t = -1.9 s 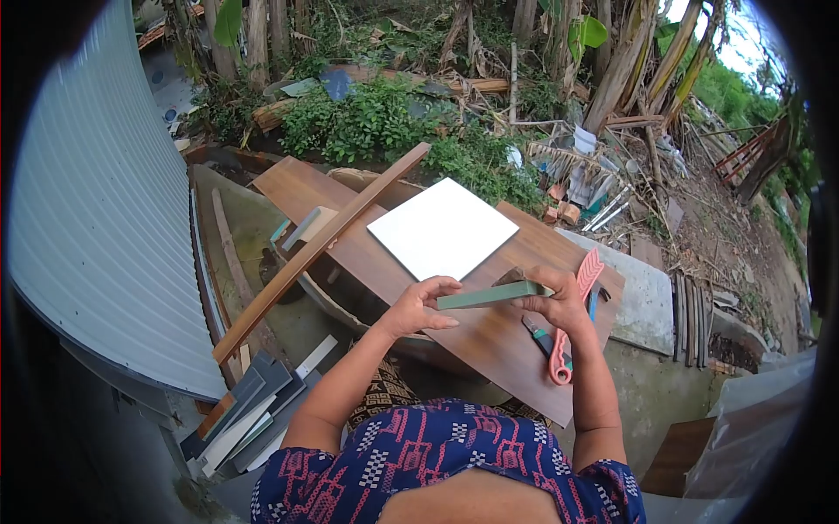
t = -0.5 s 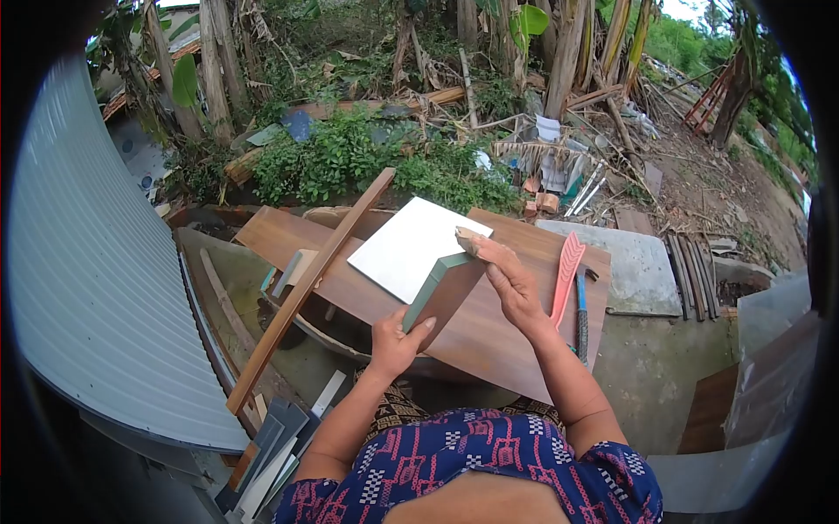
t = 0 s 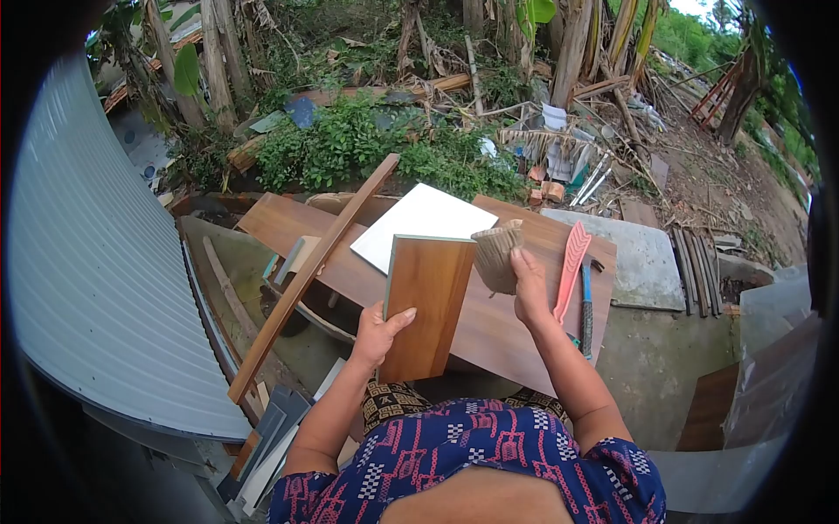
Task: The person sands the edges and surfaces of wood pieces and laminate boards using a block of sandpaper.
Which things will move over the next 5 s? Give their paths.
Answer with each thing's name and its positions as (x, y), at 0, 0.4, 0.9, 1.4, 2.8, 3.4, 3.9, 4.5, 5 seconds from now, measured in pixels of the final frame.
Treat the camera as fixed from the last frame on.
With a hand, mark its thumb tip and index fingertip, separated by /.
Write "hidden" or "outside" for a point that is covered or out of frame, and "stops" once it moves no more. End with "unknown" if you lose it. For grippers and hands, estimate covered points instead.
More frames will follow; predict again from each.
wide brown laminate board with green edges: (426, 305) (406, 292) (426, 259) stops
tan folded sandpaper: (498, 255) (426, 331) (429, 271) (436, 254) (457, 332) (513, 245) (493, 273) (515, 265) (489, 284)
left hand: (413, 311)/(414, 304) (384, 277)/(390, 276) (339, 339)/(348, 334) (334, 447)/(341, 450) (351, 440)/(355, 442) (357, 438)/(360, 440) (373, 467)/(373, 472) (375, 487)/(367, 486) (354, 453)/(349, 455)
right hand: (506, 258)/(495, 250) (443, 308)/(428, 311) (438, 257)/(431, 258) (443, 242)/(439, 245) (451, 351)/(448, 340) (519, 257)/(515, 254) (492, 290)/(495, 274) (519, 273)/(517, 266) (501, 297)/(491, 285)

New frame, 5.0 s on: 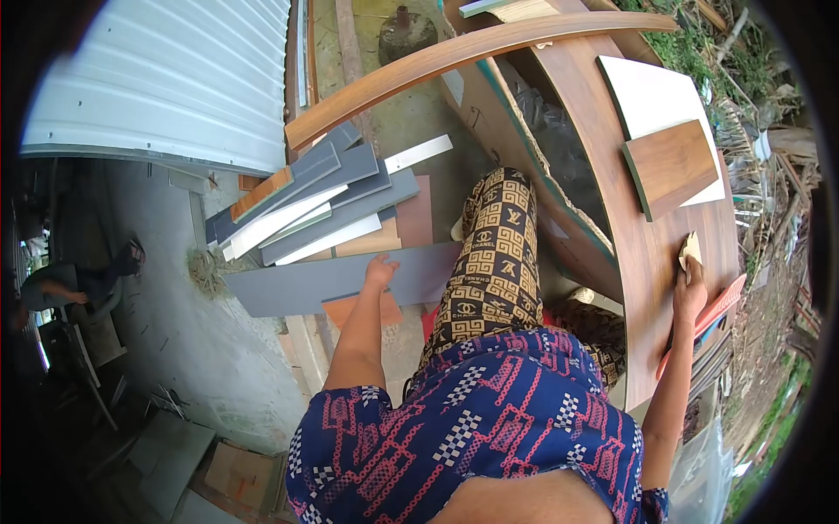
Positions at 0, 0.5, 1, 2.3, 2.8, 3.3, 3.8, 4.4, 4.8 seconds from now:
tan folded sandpaper: (690, 252) (690, 248) (698, 254) (702, 253) (698, 251) (701, 255) (711, 259) (706, 334) (697, 293)
narrow brown laminate strip with green edges: (261, 194) (261, 194) (261, 194) (261, 194) (296, 192) (319, 204) (502, 230) (696, 315) (680, 299)
left hand: (398, 264)/(388, 258) (400, 276)/(390, 268) (346, 180)/(330, 164) (387, 167)/(369, 150) (332, 181)/(308, 197) (352, 224)/(343, 219) (487, 353)/(485, 259) (673, 302)/(677, 286) (683, 264)/(665, 269)
right hand: (686, 275)/(689, 255) (686, 268)/(692, 248) (692, 277)/(699, 253) (692, 252)/(705, 243) (690, 249)/(704, 240) (694, 261)/(703, 246) (702, 268)/(711, 258) (692, 347)/(713, 332) (682, 300)/(689, 279)

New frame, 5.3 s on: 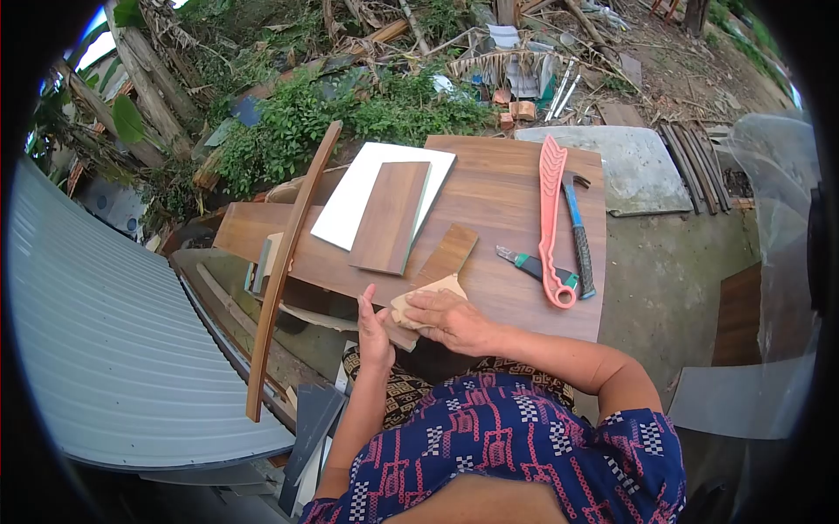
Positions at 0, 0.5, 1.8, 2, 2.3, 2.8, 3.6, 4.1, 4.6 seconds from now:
tan folded sandpaper: (425, 301) (424, 309) (388, 297) (440, 241) (401, 303) (411, 277) (440, 243) (441, 245) (412, 293)
narrow brown laminate strip with green edges: (431, 284) (432, 283) (406, 267) (401, 274) (414, 266) (414, 268) (425, 270) (427, 271) (432, 259)
left hand: (363, 300)/(379, 288) (376, 297)/(383, 286) (345, 306)/(367, 284) (355, 300)/(381, 284) (345, 304)/(373, 283) (356, 302)/(389, 288) (410, 319)/(409, 310) (407, 321)/(402, 307) (385, 296)/(398, 292)
right hand: (424, 326)/(412, 307) (429, 332)/(412, 305) (395, 320)/(382, 296) (430, 264)/(423, 245) (407, 318)/(390, 294) (413, 292)/(401, 272) (435, 267)/(424, 255) (441, 265)/(430, 253) (425, 311)/(409, 287)

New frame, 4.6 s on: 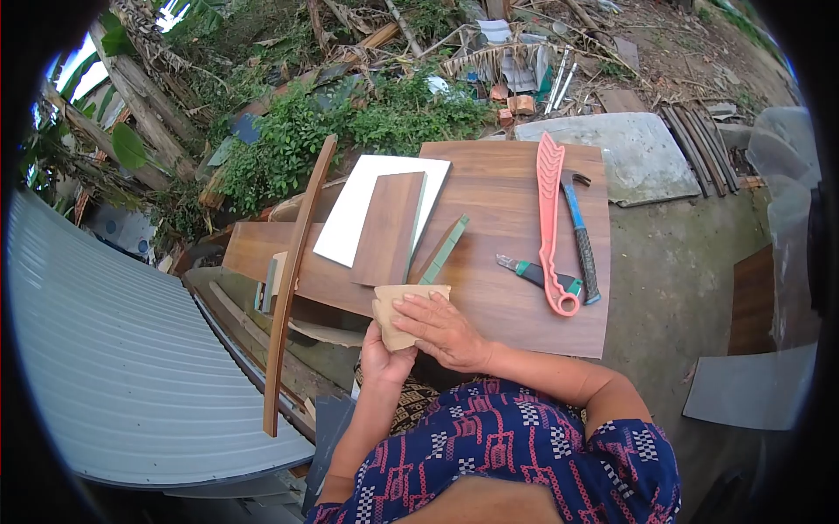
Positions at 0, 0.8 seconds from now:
tan folded sandpaper: (406, 314) (456, 236)
narrow brown laminate strip with green edges: (426, 278) (389, 282)
left hand: (383, 316)/(396, 311) (345, 328)/(354, 307)
right hand: (421, 331)/(404, 309) (463, 269)/(456, 245)

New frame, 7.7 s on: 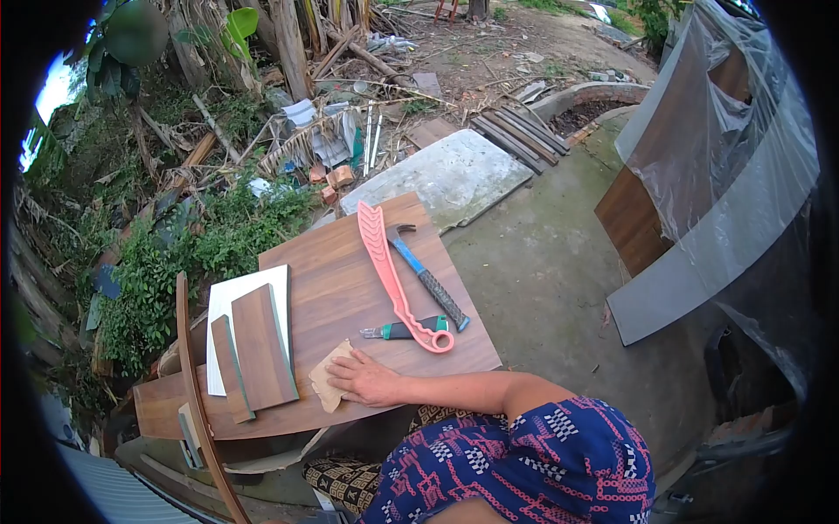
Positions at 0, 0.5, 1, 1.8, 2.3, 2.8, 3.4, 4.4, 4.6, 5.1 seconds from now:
tan folded sandpaper: hidden hidden hidden (320, 389) (322, 380) (322, 375) (327, 378) (325, 321) (344, 292) (303, 301)
long dark gray laminate board with white scuffs: hidden hidden outside outside outside outside outside (185, 452) (234, 410) (287, 410)

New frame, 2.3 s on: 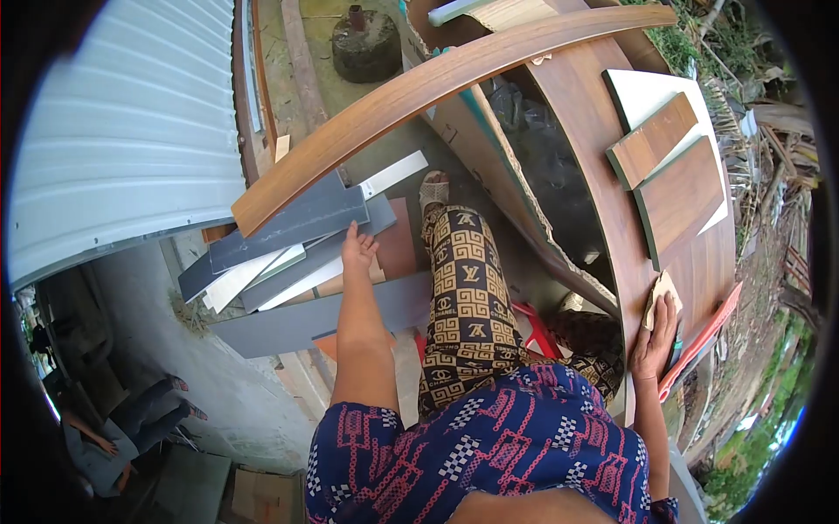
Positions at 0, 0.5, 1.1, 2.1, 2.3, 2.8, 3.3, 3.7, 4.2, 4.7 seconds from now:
tan folded sandpaper: (662, 299) (668, 300) (672, 316) (717, 319) (731, 348) (753, 344) (736, 335) (714, 318) (674, 387) (732, 261)
long dark gray laminate board with white scuffs: (291, 228) (294, 225) (243, 327) hidden (764, 401) (720, 385) (711, 355) (706, 338) (714, 323) (715, 327)
left hand: (352, 221)/(356, 227) (335, 216)/(340, 218) (258, 353)/(261, 338) outside/(716, 498) (679, 515)/(713, 459) (684, 424)/(683, 394) (695, 378)/(680, 344) (666, 356)/(676, 325) (679, 358)/(689, 327) (693, 380)/(697, 321)
right hand: (650, 323)/(662, 299) (652, 323)/(666, 298) (650, 334)/(672, 310) (713, 330)/(703, 318) (735, 352)/(720, 345) (747, 358)/(748, 336) (721, 351)/(736, 326) (695, 339)/(710, 303) (645, 421)/(668, 388) (732, 251)/(733, 238)

